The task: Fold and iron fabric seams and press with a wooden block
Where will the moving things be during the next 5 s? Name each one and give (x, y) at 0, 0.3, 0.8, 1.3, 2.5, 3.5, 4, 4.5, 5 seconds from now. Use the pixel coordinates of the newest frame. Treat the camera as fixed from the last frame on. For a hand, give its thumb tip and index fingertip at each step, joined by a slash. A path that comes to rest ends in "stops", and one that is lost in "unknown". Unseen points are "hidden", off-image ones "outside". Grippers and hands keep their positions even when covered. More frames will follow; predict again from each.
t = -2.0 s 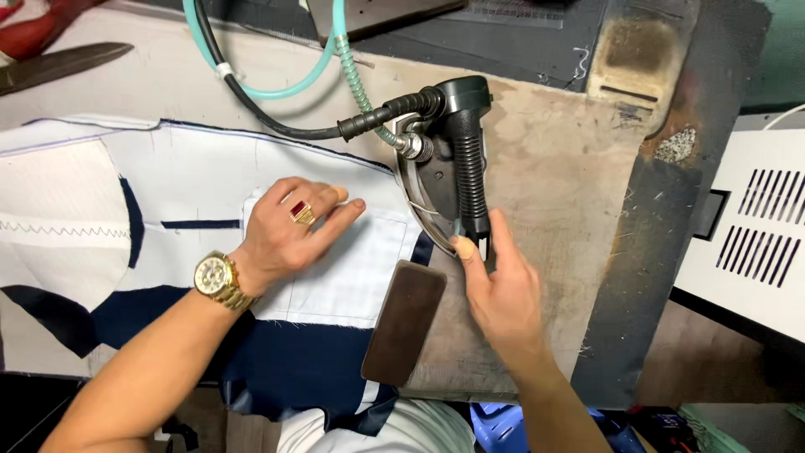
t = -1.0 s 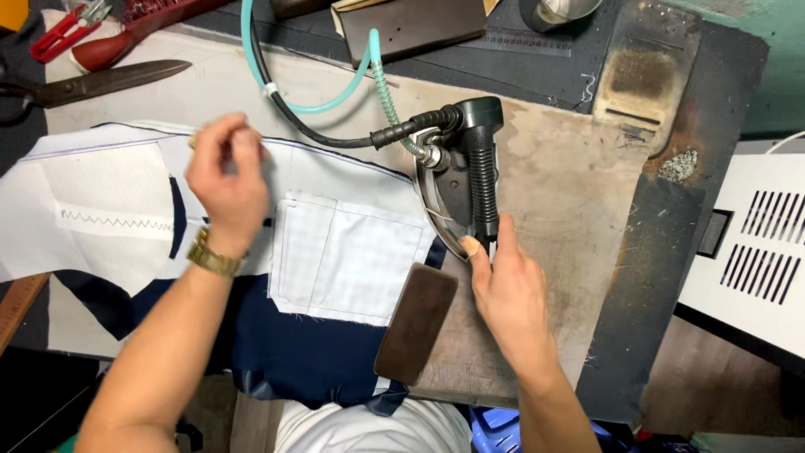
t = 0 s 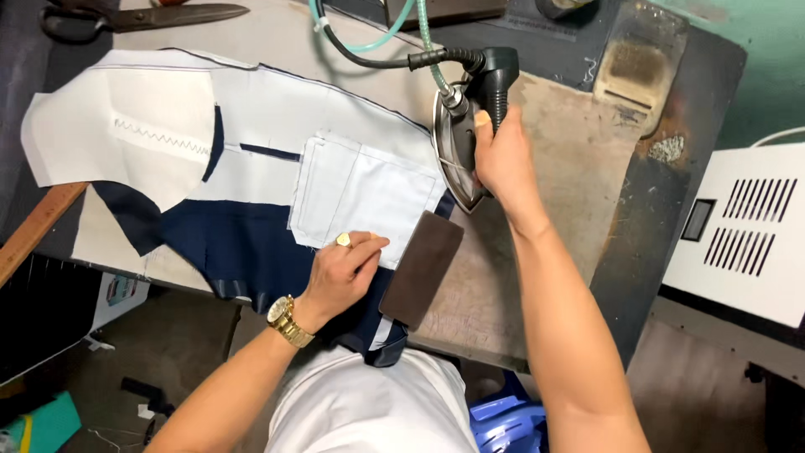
black-handled steam iron: (475, 132) (479, 142) (480, 141) (478, 137) (474, 132) (482, 132) (485, 130) (574, 141) (574, 141)
dark wooden pressing block: (421, 269) (421, 269) (421, 269) (421, 269) (421, 269) (421, 269) (421, 269) (422, 271) (499, 243)
thin metal rod: hidden hidden hidden hidden (350, 182) (434, 179) stops
left hand: (376, 252)/(387, 247) (320, 149)/(331, 144) (352, 23)/(349, 31) (344, 24)/(375, 12) (333, 204)/(342, 208) (412, 197)/(421, 187) (406, 202)/(420, 182) (413, 197)/(425, 178) (409, 193)/(423, 178)
right hand: (482, 117)/(488, 128) (487, 126)/(497, 131) (487, 125)/(499, 134) (486, 122)/(500, 133) (483, 122)/(495, 130) (488, 125)/(497, 134) (494, 127)/(506, 134) (419, 288)/(399, 277) (471, 251)/(502, 227)

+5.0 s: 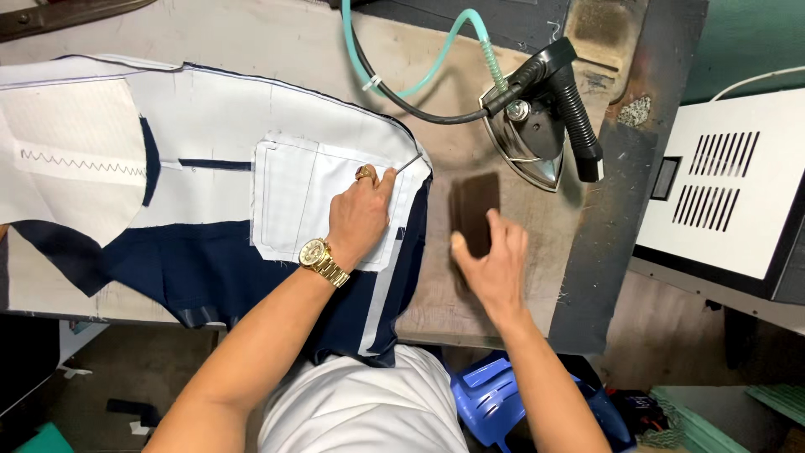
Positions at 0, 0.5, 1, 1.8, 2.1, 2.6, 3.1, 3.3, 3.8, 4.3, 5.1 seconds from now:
black-handled steam iron: (543, 120) (543, 120) (543, 120) (587, 139) (640, 38) (630, 36) (632, 41) (632, 41) (632, 41) (646, 73) (377, 215)
dark wooden pressing block: (477, 229) (435, 159) (442, 172) (442, 172) (442, 172) (442, 172) (437, 163) (491, 177) (576, 215) (583, 212) (577, 207)
thin metal rod: (407, 165) (401, 170) (323, 32) (283, 7) stops
left hand: (378, 189)/(391, 170) (375, 190)/(388, 168) (291, 70)/(317, 28) (283, 254)/(290, 242) (362, 265)/(367, 253) (376, 257)/(377, 242) (171, 212)/(152, 201) (387, 175)/(401, 150) (443, 145)/(452, 123) (690, 18)/(671, 33) (403, 216)/(407, 174)
right hand: (450, 242)/(479, 213) (413, 173)/(442, 147) (506, 138)/(522, 120) (608, 131)/(629, 105) (659, 14)/(689, 10) (591, 81)/(636, 35) (421, 192)/(438, 160) (467, 202)/(487, 174) (618, 84)/(655, 70) (555, 199)/(575, 183) (557, 176)/(572, 168)

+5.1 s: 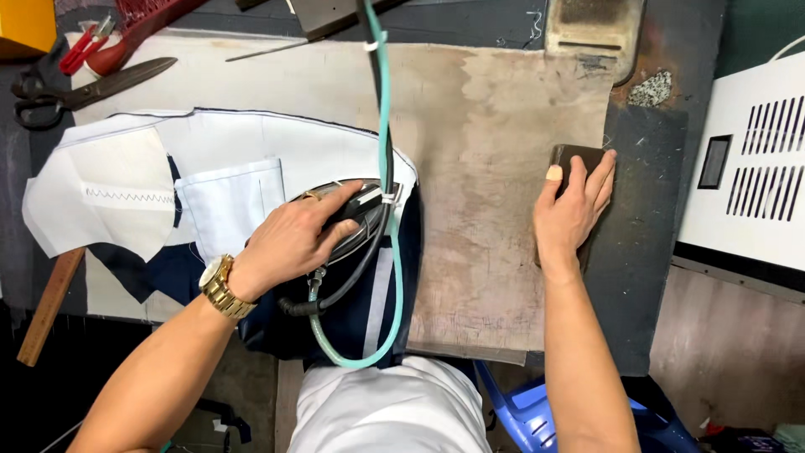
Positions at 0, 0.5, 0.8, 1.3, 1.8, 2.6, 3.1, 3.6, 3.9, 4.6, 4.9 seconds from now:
black-handled steam iron: (340, 224) (358, 219) (346, 206) (366, 216) (369, 218) (369, 210) (425, 122) outside (607, 3) stops
dark wooden pressing block: (572, 204) (574, 202) (580, 199) (579, 197) (581, 197) (581, 197) (549, 244) (535, 266) (525, 273) (358, 194) (354, 189)
left hand: (355, 223)/(362, 183) (376, 213)/(380, 173) (360, 189)/(355, 148) (382, 209)/(377, 170) (380, 203)/(371, 164) (376, 197)/(363, 155) (441, 66)/(434, 34) (632, 27)/outside (524, 319)/(569, 278) (390, 205)/(385, 169) (385, 201)/(377, 164)
right hand: (556, 172)/(574, 161) (556, 169)/(574, 161) (557, 169)/(574, 161) (553, 169)/(571, 162) (555, 169)/(572, 161) (554, 168)/(572, 161) (509, 224)/(527, 208) (575, 208)/(590, 185) (621, 33)/(651, 6) (588, 31)/(610, 8) (572, 51)/(602, 21)

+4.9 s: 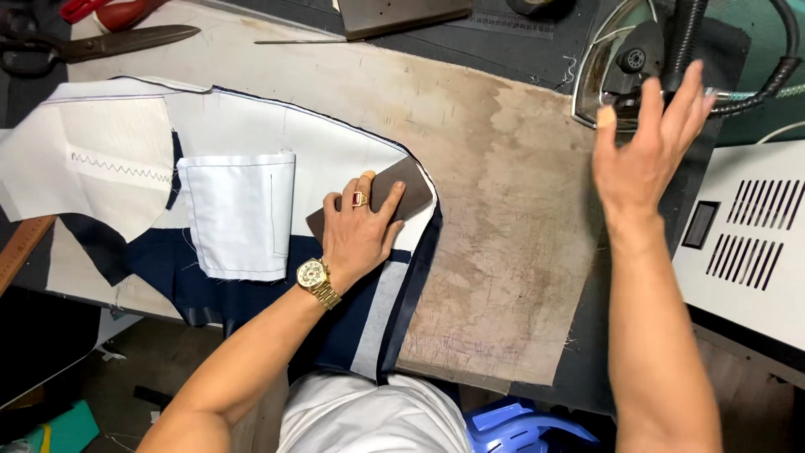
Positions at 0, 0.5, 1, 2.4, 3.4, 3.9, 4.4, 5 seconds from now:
dark wooden pressing block: (371, 204) (407, 84) stops
navy jacket panel with white interfacing: (239, 226) (225, 233) (203, 232) (91, 340) (133, 322) (37, 346) (231, 308) (312, 277)
left hand: (400, 220)/(399, 182) (356, 122)/(367, 94) (320, 256)/(323, 219) (4, 225)/(13, 172) (157, 327)/(150, 308) (121, 365)/(119, 333) (290, 381)/(294, 359) (208, 315)/(192, 291)
right hand: (607, 110)/(638, 88) (421, 301)/(425, 287) (394, 294)/(418, 285) (235, 318)/(254, 261) (284, 317)/(257, 291) (204, 349)/(214, 323) (439, 223)/(443, 214) (532, 289)/(533, 278)

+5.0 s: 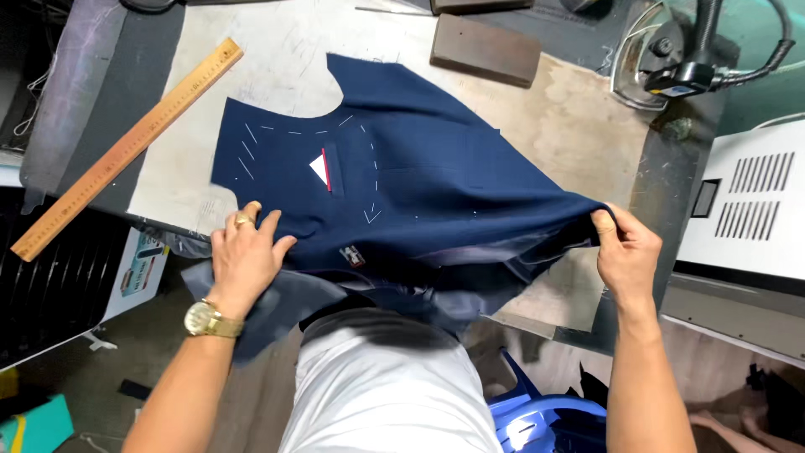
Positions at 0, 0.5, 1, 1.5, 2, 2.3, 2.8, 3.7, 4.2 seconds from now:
navy jacket panel with white interfacing: (402, 201) (350, 165) (195, 147) (201, 123) (201, 112) (216, 127) (203, 131) (191, 106) (251, 118)
left hand: (291, 242)/(279, 218) (17, 47)/(11, 38) (325, 113)/(332, 116) (341, 103)/(350, 107) (340, 87)/(349, 97) (336, 83)/(345, 92) (314, 86)/(321, 96) (258, 14)/(269, 25) (375, 74)/(377, 74)
right hand: (598, 212)/(596, 206) (647, 169)/(648, 179) (367, 157)/(373, 130) (384, 144)/(387, 132) (370, 144)/(380, 127) (383, 173)/(392, 160) (338, 143)/(339, 129) (402, 148)/(415, 148) (410, 134)/(407, 121)

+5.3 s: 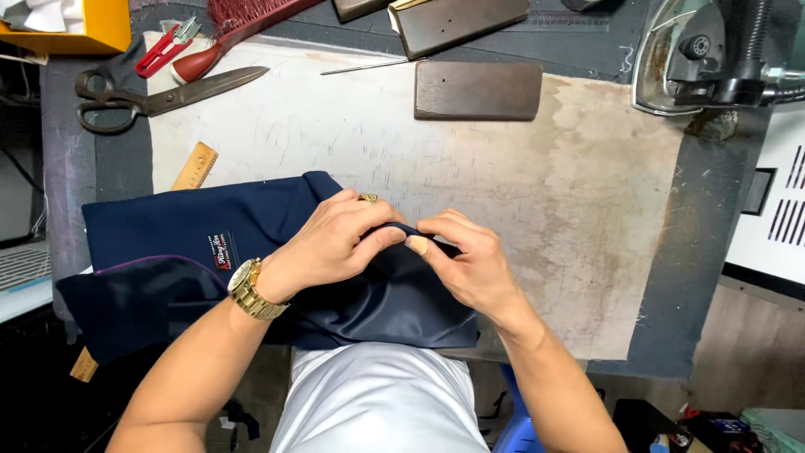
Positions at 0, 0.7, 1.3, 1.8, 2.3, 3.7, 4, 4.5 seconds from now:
navy jacket panel with white interfacing: (289, 271) (266, 293) (276, 283) (264, 303) (272, 300) (257, 300) (257, 304) (248, 308)
left hand: (403, 234)/(401, 231) (406, 258)/(399, 264) (407, 255)/(400, 255) (395, 257)/(393, 261) (355, 201)/(354, 217) (394, 273)/(380, 274) (394, 284)/(384, 281) (389, 292)/(375, 291)
right hand: (413, 241)/(412, 230) (404, 266)/(409, 243) (411, 259)/(418, 245) (403, 278)/(413, 242) (412, 307)/(413, 276) (405, 279)/(411, 261) (403, 284)/(416, 262) (396, 295)/(396, 284)

